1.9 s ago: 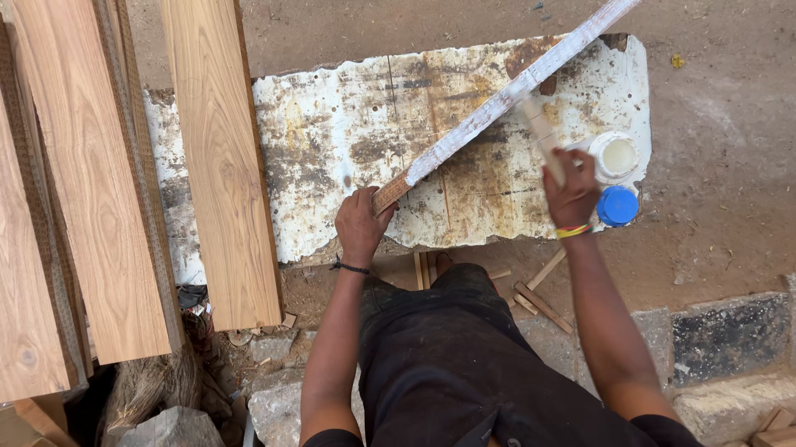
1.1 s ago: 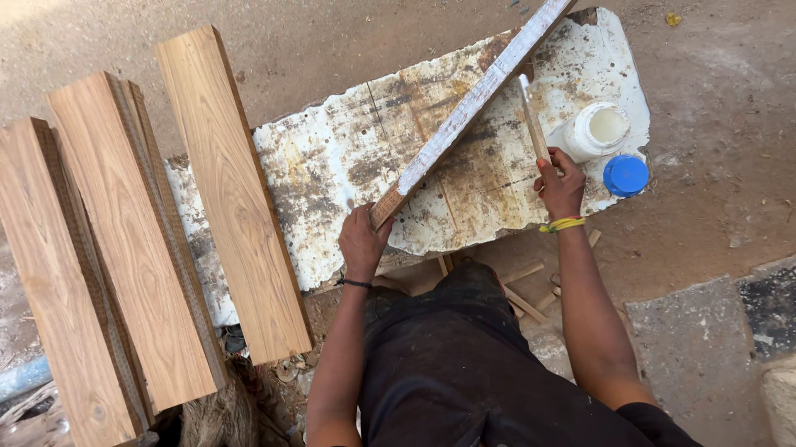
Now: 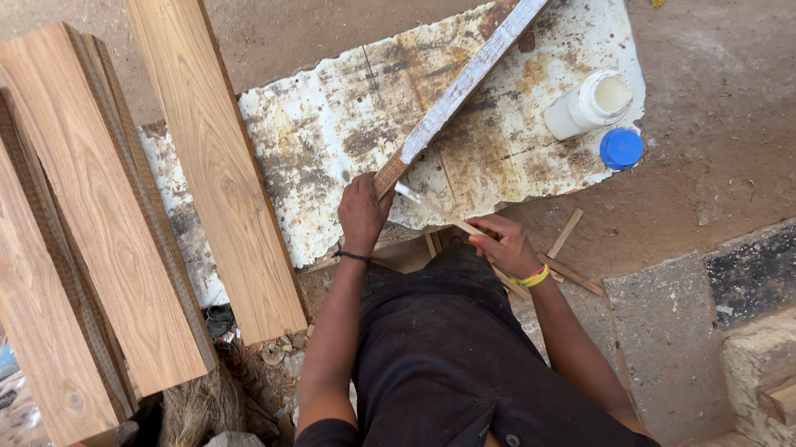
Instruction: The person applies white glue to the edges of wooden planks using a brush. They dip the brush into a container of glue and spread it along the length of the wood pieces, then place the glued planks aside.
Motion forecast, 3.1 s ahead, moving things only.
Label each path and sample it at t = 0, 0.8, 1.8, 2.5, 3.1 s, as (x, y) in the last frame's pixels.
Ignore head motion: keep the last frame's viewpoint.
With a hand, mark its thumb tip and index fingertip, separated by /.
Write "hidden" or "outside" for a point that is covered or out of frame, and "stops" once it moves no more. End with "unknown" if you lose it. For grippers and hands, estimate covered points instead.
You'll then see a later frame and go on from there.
wooden plank with glue-coated edge: (463, 87) (470, 83) (479, 76) (474, 83) (472, 84)
wooden glue spreader stick: (442, 212) (638, 114) (621, 102) (655, 121) (630, 126)
right hand: (474, 237)/(469, 223) (657, 132)/(668, 129) (640, 100)/(646, 102) (669, 145)/(676, 142) (644, 140)/(633, 143)

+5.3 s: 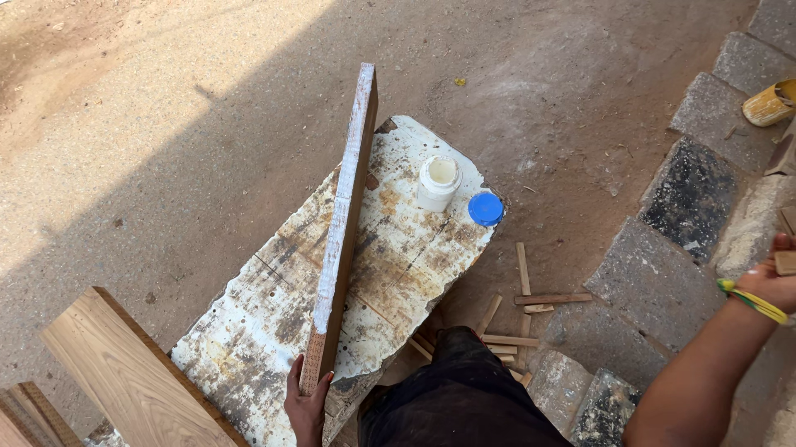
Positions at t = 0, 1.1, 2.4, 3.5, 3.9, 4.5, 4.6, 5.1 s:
wooden plank with glue-coated edge: (346, 217) (343, 196) (336, 227) (338, 232) (331, 234) (349, 216) (352, 211) (338, 229)
wooden glue spreader stick: hidden (432, 238) (363, 334) (385, 344) (413, 304) (400, 283) (398, 284) (375, 295)
left hand: (330, 374)/(295, 355) (338, 361)/(317, 358) (349, 356)/(325, 350) (352, 352)/(326, 345) (350, 346)/(324, 339) (359, 339)/(338, 328) (362, 337)/(339, 326) (354, 339)/(327, 330)

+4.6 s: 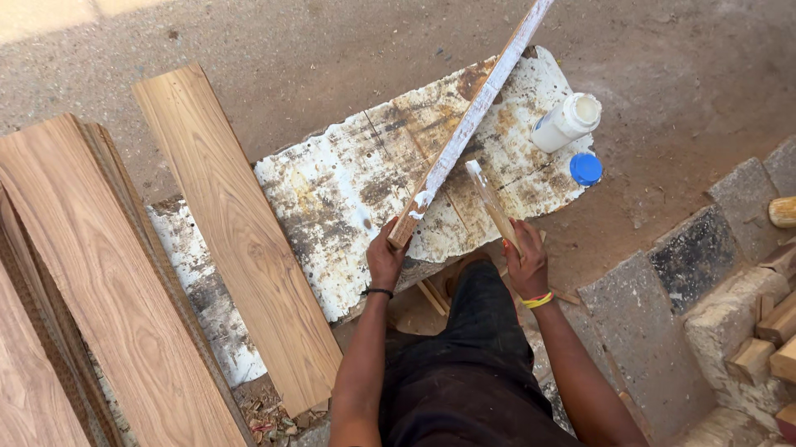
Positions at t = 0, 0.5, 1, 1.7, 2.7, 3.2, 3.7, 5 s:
wooden plank with glue-coated edge: (473, 117) (453, 126) (466, 117) (463, 124) (461, 124) (467, 118) stops
wooden glue spreader stick: (494, 206) (464, 205) (454, 209) (454, 233) (446, 235) (466, 197) (450, 219) (432, 240)
right hand: (509, 240)/(513, 218) (488, 231)/(484, 212) (484, 232)/(474, 213) (481, 255)/(472, 235) (478, 258)/(468, 238) (490, 221)/(484, 202) (476, 248)/(468, 227) (465, 261)/(456, 242)

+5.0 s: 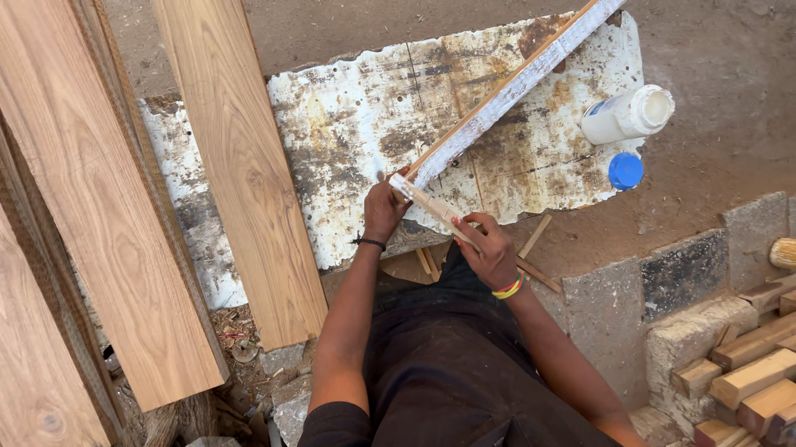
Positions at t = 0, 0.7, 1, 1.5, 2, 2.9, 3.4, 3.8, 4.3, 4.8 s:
wooden glue spreader stick: (435, 209) (451, 155) (475, 160) (440, 203) (425, 177) (437, 216) (450, 218) (444, 216) (449, 209) (439, 216)
right hand: (461, 240)/(459, 219) (467, 187)/(464, 167) (492, 192)/(494, 169) (458, 240)/(458, 221) (441, 210)/(440, 187) (461, 248)/(461, 231) (468, 254)/(468, 238) (460, 247)/(456, 231) (467, 241)/(469, 226) (463, 248)/(466, 229)

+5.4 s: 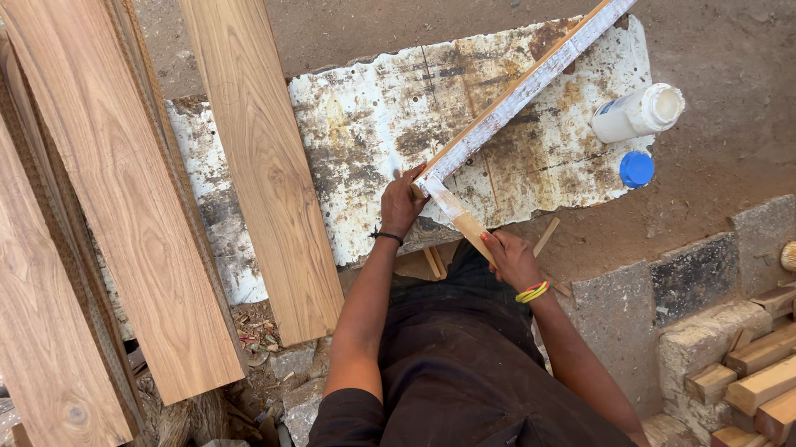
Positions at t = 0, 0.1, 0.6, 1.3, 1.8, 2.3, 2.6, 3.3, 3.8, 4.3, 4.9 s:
wooden plank with glue-coated edge: (525, 91) (526, 91) (523, 90) (524, 90) (521, 93) (523, 92) (524, 99) (517, 95) (515, 90) (527, 82) (488, 91)
wooden glue spreader stick: (463, 219) (465, 222) (473, 209) (463, 213) (507, 182) (424, 246) (547, 171) (519, 173) (477, 212) (546, 155) (576, 218)
left hand: (431, 197)/(423, 165) (432, 196)/(423, 164) (432, 194)/(423, 162) (431, 193)/(423, 162) (427, 190)/(419, 162) (428, 190)/(419, 161) (429, 190)/(421, 164) (431, 183)/(420, 158) (431, 182)/(420, 156) (431, 176)/(419, 151) (387, 164)/(372, 146)
right hand: (485, 234)/(489, 251) (487, 237)/(491, 253) (487, 235)/(503, 228) (476, 240)/(492, 238) (510, 213)/(530, 222) (453, 254)/(469, 251) (541, 201)/(559, 212) (521, 202)/(539, 206) (492, 237)/(506, 237) (539, 201)/(548, 184) (570, 251)/(573, 239)

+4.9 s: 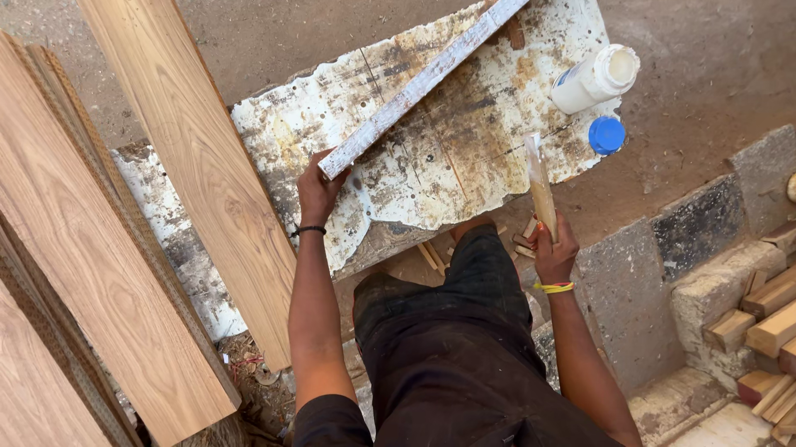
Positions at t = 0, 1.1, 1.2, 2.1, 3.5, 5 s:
wooden plank with glue-coated edge: (432, 77) (417, 66) (423, 63) (475, 51) (462, 64) (462, 64)
wooden glue spreader stick: (541, 189) (553, 186) (565, 184) (548, 157) (572, 124) (405, 128)
left hand: (348, 167)/(331, 151) (330, 152)/(315, 135) (331, 154)/(315, 136) (371, 139)/(350, 127) (162, 280)/(125, 297) (144, 333)/(90, 351)
right hand: (540, 223)/(543, 210) (556, 220)/(558, 208) (560, 218)/(559, 208) (547, 195)/(551, 183) (564, 172)/(568, 157) (428, 158)/(424, 142)

